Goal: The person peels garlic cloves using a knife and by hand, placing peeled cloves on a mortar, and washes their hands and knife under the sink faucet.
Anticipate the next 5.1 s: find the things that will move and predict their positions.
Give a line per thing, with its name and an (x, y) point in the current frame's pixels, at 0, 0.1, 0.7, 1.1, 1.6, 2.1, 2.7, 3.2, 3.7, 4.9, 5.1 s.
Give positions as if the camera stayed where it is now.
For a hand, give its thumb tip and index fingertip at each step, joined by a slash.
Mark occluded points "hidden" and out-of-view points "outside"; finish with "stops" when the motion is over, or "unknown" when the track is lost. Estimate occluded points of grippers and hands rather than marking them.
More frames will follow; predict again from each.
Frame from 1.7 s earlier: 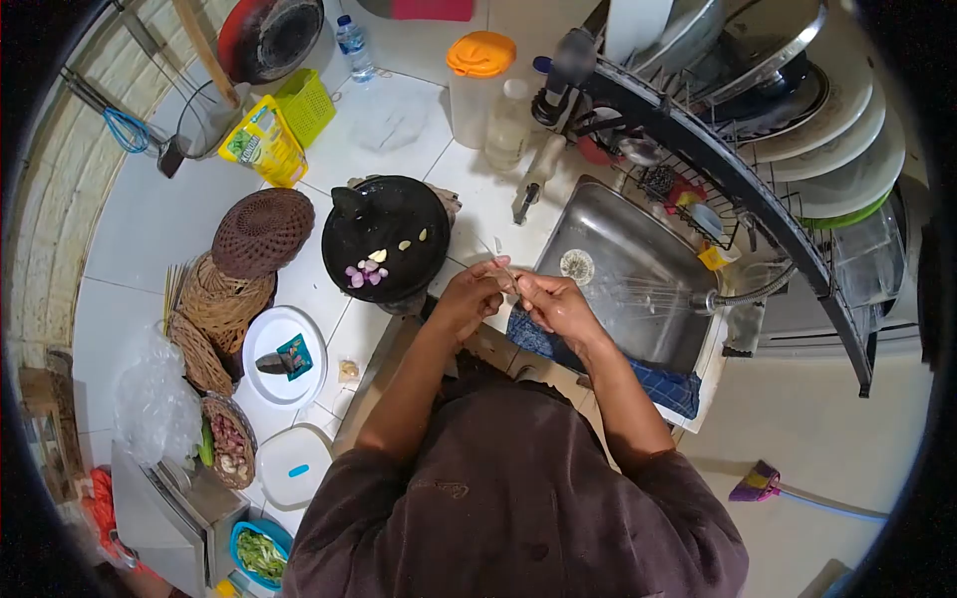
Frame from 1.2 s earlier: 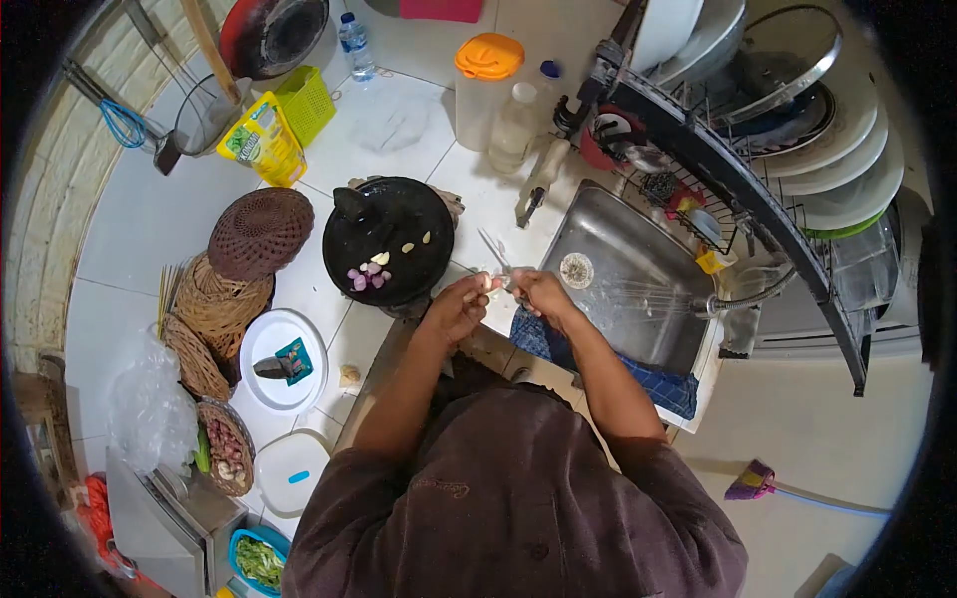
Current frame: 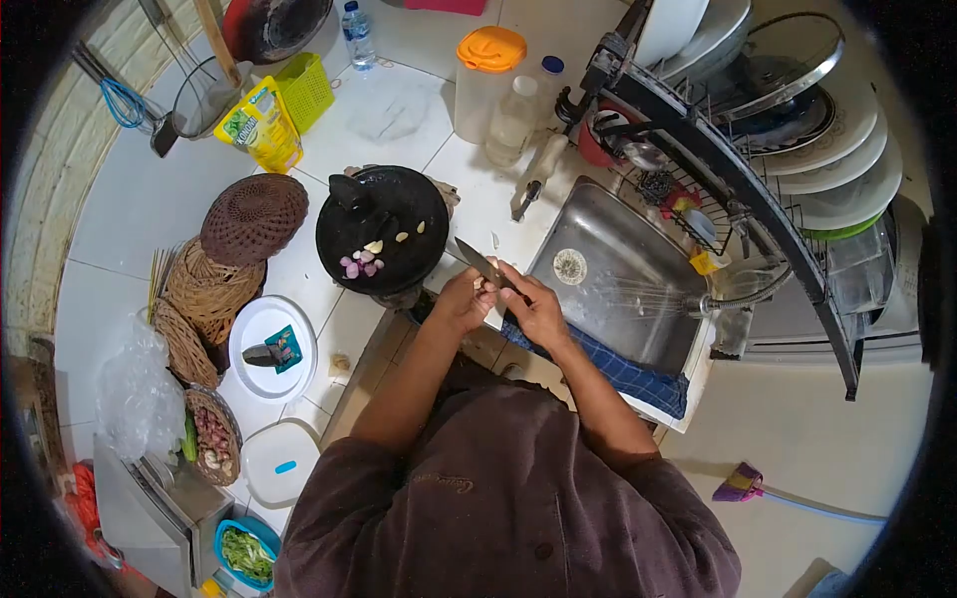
red-handled knife: (499, 278) (498, 277) (512, 273) (512, 260) (516, 258) (512, 283) (509, 287) (509, 280) (506, 284) (512, 275) (512, 275)
garlic clove: (480, 283) (480, 283) (493, 281) (488, 273) (488, 269) (492, 267) (482, 263) (480, 263) (491, 259) stops
right hand: (508, 294)/(504, 265) (509, 292)/(505, 265) (520, 286)/(514, 269) (519, 273)/(514, 258) (522, 270)/(514, 258) (513, 275)/(500, 266) (511, 274)/(502, 283) (508, 273)/(498, 270) (508, 286)/(498, 262) (515, 279)/(509, 260) (516, 281)/(511, 257)

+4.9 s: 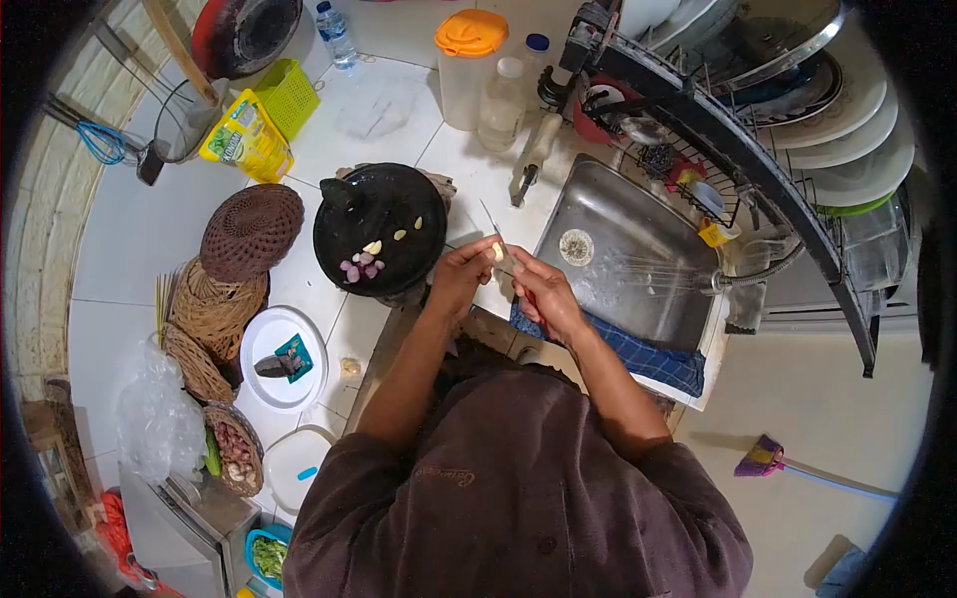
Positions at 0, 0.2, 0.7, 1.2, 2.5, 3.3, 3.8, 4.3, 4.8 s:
red-handled knife: (513, 266) (513, 266) (505, 265) (533, 268) (630, 300) (688, 309) (667, 313) (682, 325) (697, 332)
garlic clove: (496, 251) (497, 250) (493, 246) (482, 261) (550, 276) hidden hidden hidden hidden
left hand: (492, 252)/(497, 240) (492, 253)/(497, 239) (492, 256)/(497, 241) (471, 256)/(483, 246) (529, 269)/(539, 262) (677, 261)/(678, 268) (667, 263)/(662, 261) (678, 249)/(672, 249) (633, 263)/(622, 265)
right hand: (516, 271)/(509, 250) (517, 273)/(510, 247) (512, 279)/(505, 251) (529, 263)/(525, 239) (626, 282)/(617, 284) (687, 296)/(682, 299) (674, 293)/(670, 294) (689, 310)/(686, 312) (700, 318)/(695, 318)

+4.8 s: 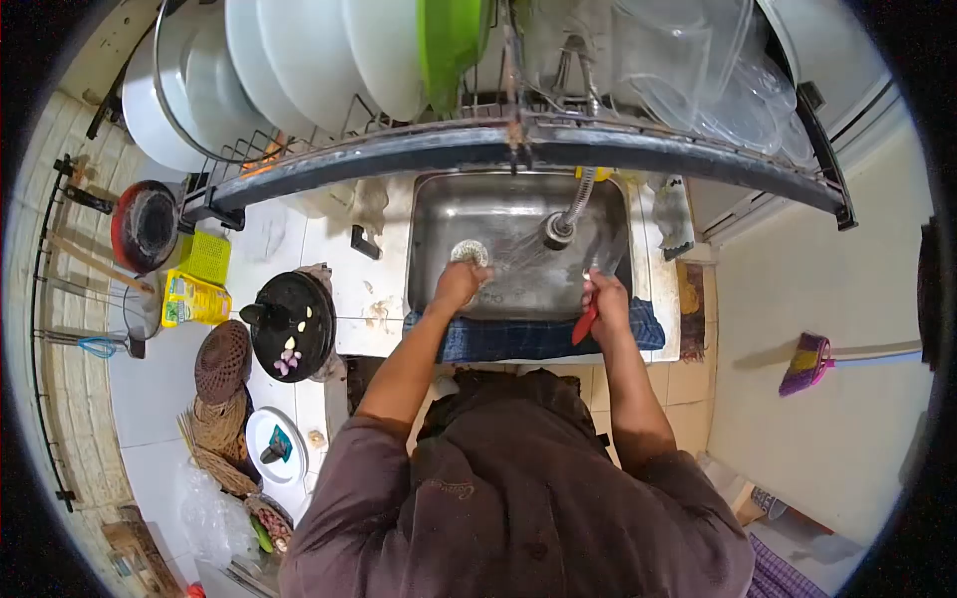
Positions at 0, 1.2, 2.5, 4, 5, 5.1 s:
red-handled knife: (600, 286) (509, 327) (379, 309) (347, 325) (348, 337) (348, 335)
garlic clove: hidden hidden (368, 311) (338, 327) stops
left hand: (484, 256)/(480, 261) (327, 321)/(323, 320) (362, 316)/(365, 306) (341, 328)/(335, 324) (340, 332)/(346, 324) (343, 335)/(352, 327)
right hand: (594, 270)/(592, 272) (499, 323)/(498, 323) (385, 324)/(385, 301) (344, 329)/(347, 320) (348, 346)/(351, 328) (348, 343)/(351, 327)

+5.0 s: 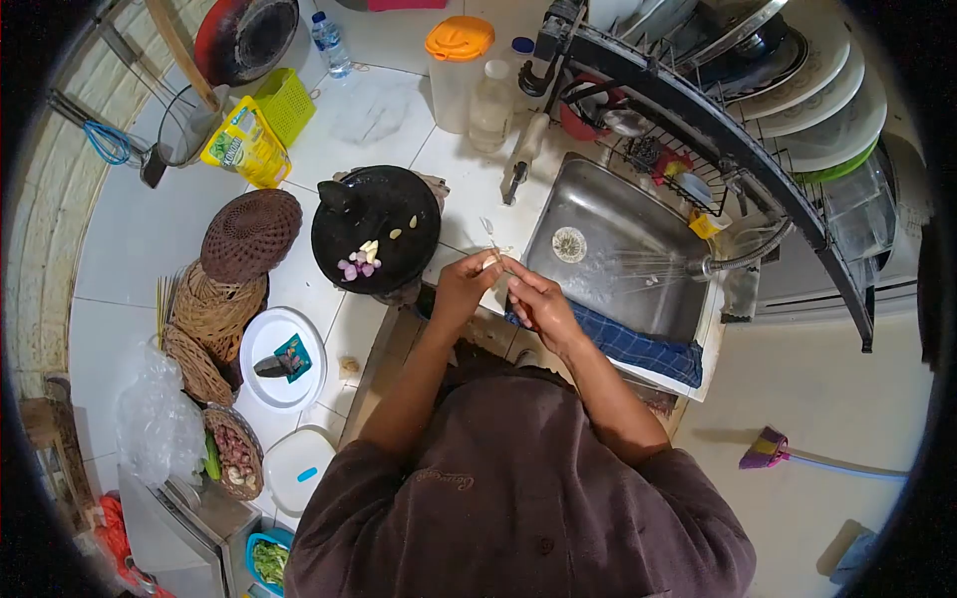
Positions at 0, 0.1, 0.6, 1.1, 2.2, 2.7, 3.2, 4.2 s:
garlic clove: (490, 260) (496, 261) (494, 263) (496, 261) (483, 255) (468, 257) (480, 258) (486, 260)
left hand: (497, 263)/(501, 257) (496, 267)/(502, 262) (494, 268)/(500, 263) (497, 269)/(497, 259) (471, 254)/(476, 244) (463, 257)/(468, 251) (472, 260)/(478, 259) (480, 260)/(486, 258)
right hand: (512, 282)/(505, 263) (513, 279)/(505, 262) (505, 285)/(502, 259) (510, 279)/(502, 260) (527, 268)/(517, 258) (497, 269)/(490, 254) (492, 277)/(487, 252) (502, 269)/(494, 261)

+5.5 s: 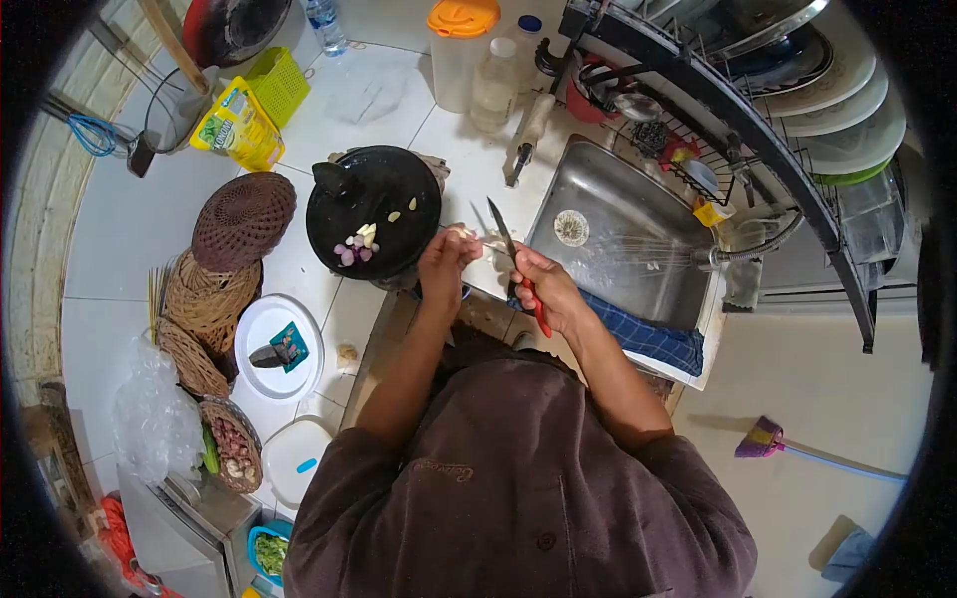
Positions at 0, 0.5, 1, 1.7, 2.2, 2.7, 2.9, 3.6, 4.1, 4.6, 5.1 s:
red-handled knife: (517, 266) (511, 262) (491, 258) (503, 267) (515, 263) (494, 257) (492, 263) (491, 258) (486, 246) (512, 239) (527, 261)
garlic clove: (462, 235) (472, 244) (480, 245) (487, 245) (460, 238) (462, 237) (467, 233) (472, 232) (471, 233) (462, 230) (460, 235)
left hand: (453, 234)/(463, 228) (470, 248)/(476, 237) (479, 253)/(481, 241) (479, 249)/(487, 241) (449, 240)/(462, 229) (456, 240)/(464, 230) (463, 240)/(468, 228) (463, 235)/(469, 225) (468, 235)/(472, 225) (454, 229)/(467, 229) (452, 230)/(456, 234)
right hand: (520, 254)/(508, 249) (508, 252)/(501, 239) (494, 268)/(488, 246) (504, 257)/(495, 244) (509, 251)/(503, 240) (493, 253)/(484, 234) (490, 257)/(483, 235) (489, 257)/(484, 233) (489, 254)/(484, 228) (501, 235)/(497, 231) (516, 236)/(508, 246)

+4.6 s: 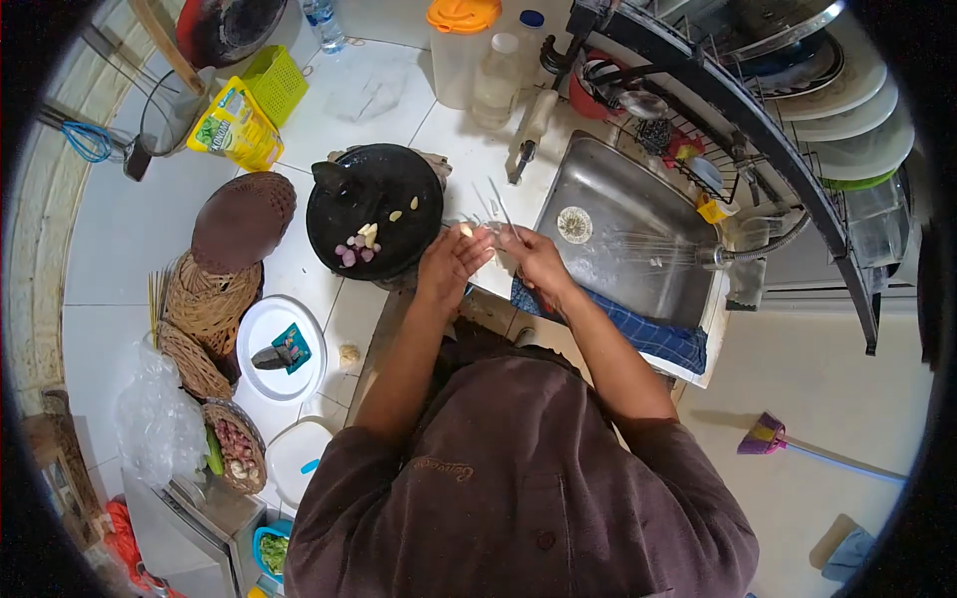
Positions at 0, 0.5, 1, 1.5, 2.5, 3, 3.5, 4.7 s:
red-handled knife: (516, 239) (531, 261) (513, 227) (630, 278) (673, 276) (677, 260) (673, 260) (665, 272)
garlic clove: (465, 230) (462, 235) (480, 234) hidden hidden hidden hidden (656, 261)
left hand: (456, 229)/(470, 229) (454, 231)/(459, 234) (470, 233)/(479, 233) (559, 242)/(560, 245) (655, 243)/(660, 243) (658, 250)/(663, 246) (663, 255)/(666, 252) (649, 260)/(650, 256)
right hand: (505, 235)/(500, 231) (520, 236)/(511, 245) (508, 239)/(512, 215) (626, 259)/(619, 256) (674, 289)/(669, 279) (681, 276)/(681, 257) (676, 272)/(675, 256) (675, 272)/(661, 262)

